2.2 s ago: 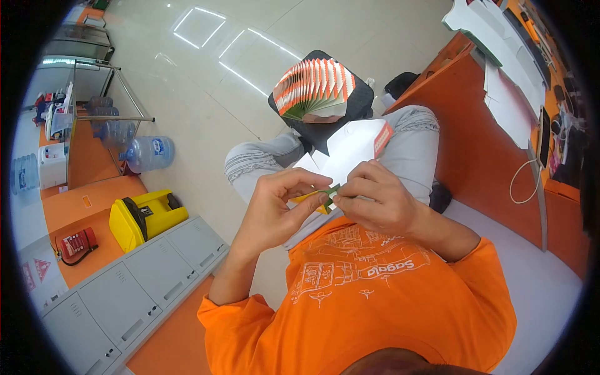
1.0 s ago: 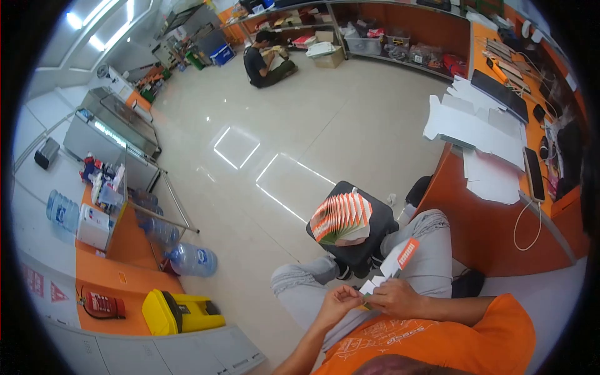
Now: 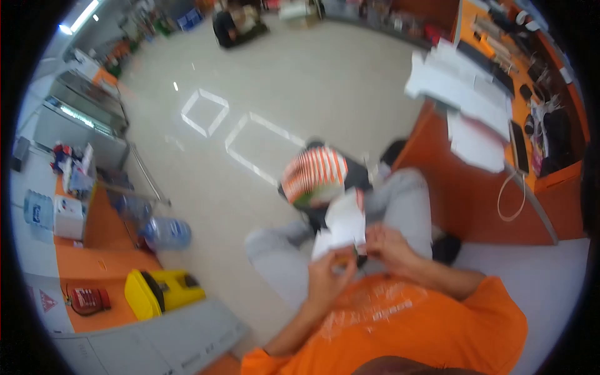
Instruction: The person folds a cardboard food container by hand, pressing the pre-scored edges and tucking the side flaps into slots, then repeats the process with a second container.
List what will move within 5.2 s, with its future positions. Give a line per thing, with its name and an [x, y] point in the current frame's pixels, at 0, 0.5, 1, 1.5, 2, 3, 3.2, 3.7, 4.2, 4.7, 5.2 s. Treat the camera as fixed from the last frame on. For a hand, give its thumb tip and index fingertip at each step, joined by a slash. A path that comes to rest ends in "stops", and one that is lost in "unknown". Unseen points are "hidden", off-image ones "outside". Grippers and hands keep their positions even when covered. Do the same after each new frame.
printed cardboard food container: [341, 232] [340, 230] [347, 244] [343, 252] [339, 254] [343, 254] [341, 253] stops
left hand: [353, 260]/[349, 250] [349, 263]/[344, 258] [339, 268]/[337, 263] [349, 280]/[350, 280] [352, 281]/[353, 283] [359, 286]/[360, 281] [359, 288]/[360, 284] stops
right hand: [362, 245]/[368, 233] [357, 253]/[362, 242] [356, 259]/[361, 248] [355, 276]/[361, 266] [356, 278]/[363, 272] [366, 280]/[371, 278] [365, 281]/[372, 280] [366, 283]/[373, 280] [365, 286]/[373, 281] stops

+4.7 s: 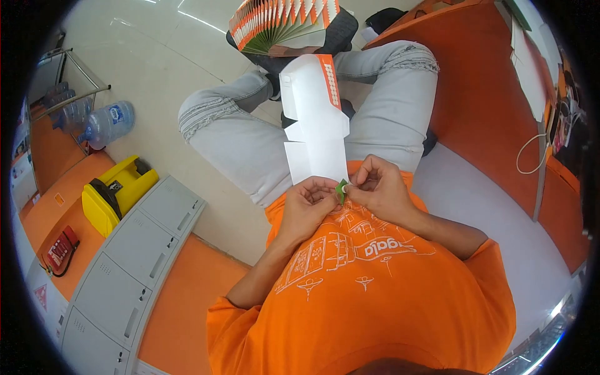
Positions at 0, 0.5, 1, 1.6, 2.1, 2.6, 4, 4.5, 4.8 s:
printed cardboard food container: [316, 129] [311, 129] [299, 129] [293, 135] [310, 140] [317, 157] [292, 168] [292, 161] [293, 168]
left hand: [337, 194]/[337, 187] [336, 196]/[338, 186] [333, 184]/[332, 178] [318, 159]/[321, 163] [327, 162]/[337, 170] [324, 153]/[327, 146] [347, 177]/[339, 165] [346, 173]/[340, 162] [350, 172]/[343, 163]
right hand: [346, 189]/[361, 184] [345, 194]/[359, 188] [346, 188]/[344, 181] [336, 195]/[336, 184] [339, 167]/[339, 149] [351, 160]/[351, 157] [353, 166]/[354, 167] stops

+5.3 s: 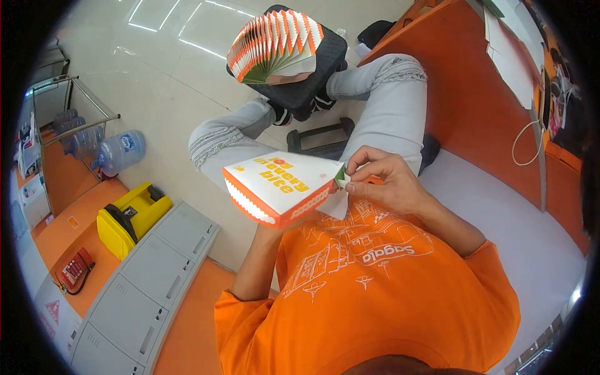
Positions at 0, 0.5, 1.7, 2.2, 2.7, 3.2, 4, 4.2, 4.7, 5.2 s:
printed cardboard food container: [291, 186] [290, 174] [332, 186] [321, 204] [297, 175] [316, 177] [323, 184] [321, 193] [320, 192] [313, 194]
left hand: [323, 193]/[320, 176] [334, 175]/[331, 165] [340, 204]/[325, 173] [309, 206]/[306, 206] [313, 206]/[310, 207] [338, 199]/[338, 202] [335, 205]/[333, 209] [334, 201]/[336, 205] [337, 196]/[339, 196] [332, 202]/[331, 197]
right hand: [350, 190]/[346, 186] [345, 180]/[342, 168] [328, 192]/[319, 186] [347, 209]/[345, 200] [340, 190]/[328, 190] [342, 188]/[344, 175] [352, 190]/[358, 183] [347, 197]/[357, 191] [346, 192]/[358, 191] [339, 198]/[354, 195]

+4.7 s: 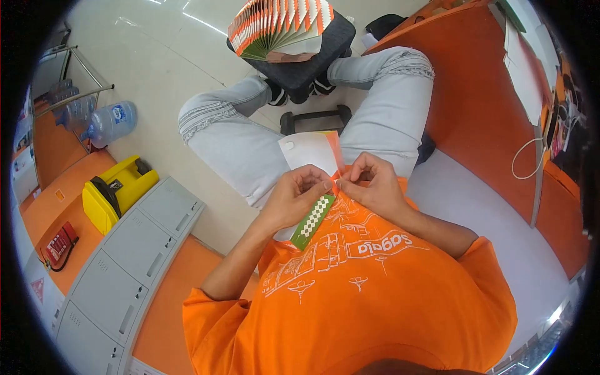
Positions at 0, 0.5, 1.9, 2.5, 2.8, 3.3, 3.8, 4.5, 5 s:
printed cardboard food container: [312, 178] [304, 180] [315, 153] [296, 88] [329, 86] [354, 133] [327, 150] [359, 160] [409, 36]
left hand: [329, 184]/[331, 185] [323, 190]/[323, 184] [275, 132]/[261, 101] [267, 144]/[231, 121] [315, 146]/[270, 131] [325, 86]/[301, 42] [296, 80]/[289, 49] [349, 94]/[334, 109] [413, 48]/[410, 37]
right hand: [339, 181]/[353, 181] [331, 186]/[348, 185] [328, 115]/[330, 110] [332, 115]/[332, 92] [356, 80]/[367, 56] [393, 85]/[399, 61] [367, 106]/[378, 75] [403, 89]/[404, 96] [359, 94]/[372, 39]

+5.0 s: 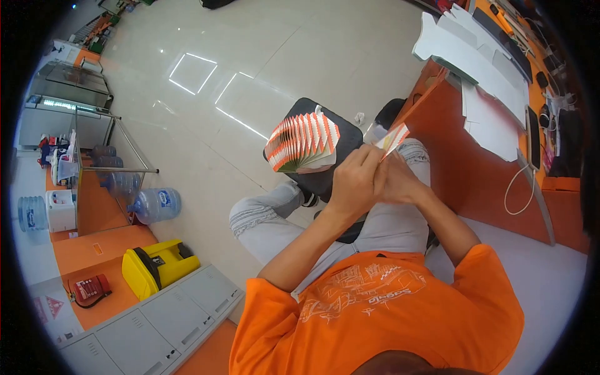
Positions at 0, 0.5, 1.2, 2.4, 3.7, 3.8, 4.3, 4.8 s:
printed cardboard food container: [390, 143] [323, 129] [315, 137] hidden hidden hidden hidden hidden
printed cardboard food container: [473, 58] [473, 58] [473, 58] [473, 58] [505, 21] [499, 23] [333, 181] [343, 194]
stack of nested folded containers: [302, 142] [288, 145] [291, 143] [310, 148] [309, 154] stops
left hand: [386, 160]/[383, 152] [262, 147]/[270, 145] [265, 147]/[272, 144] [267, 163]/[267, 157] [254, 184]/[243, 176] [248, 184]/[229, 167] [344, 210]/[329, 184] [320, 220]/[318, 214]
right hand: [366, 195]/[369, 148] [314, 165]/[302, 136] [292, 175]/[285, 154] [510, 104]/[513, 98] unknown

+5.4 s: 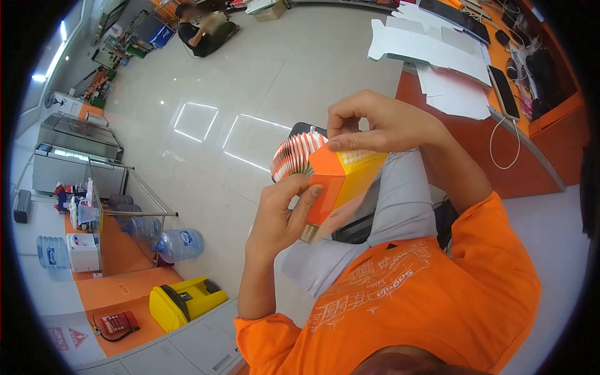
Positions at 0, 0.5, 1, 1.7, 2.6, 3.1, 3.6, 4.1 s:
printed cardboard food container: [339, 186] [331, 203] [323, 193] [339, 195] [306, 173] [310, 177] [308, 176] [311, 180]
left hand: [320, 189]/[319, 185] [332, 184]/[328, 188] [304, 166]/[314, 169] [320, 179]/[318, 179] [321, 189]/[318, 184] [322, 190]/[318, 185] stops
right hand: [332, 149]/[341, 143] [323, 167]/[322, 147] [333, 176]/[328, 163] [349, 164]/[344, 161] [333, 183]/[335, 176] [334, 184]/[342, 179] stops

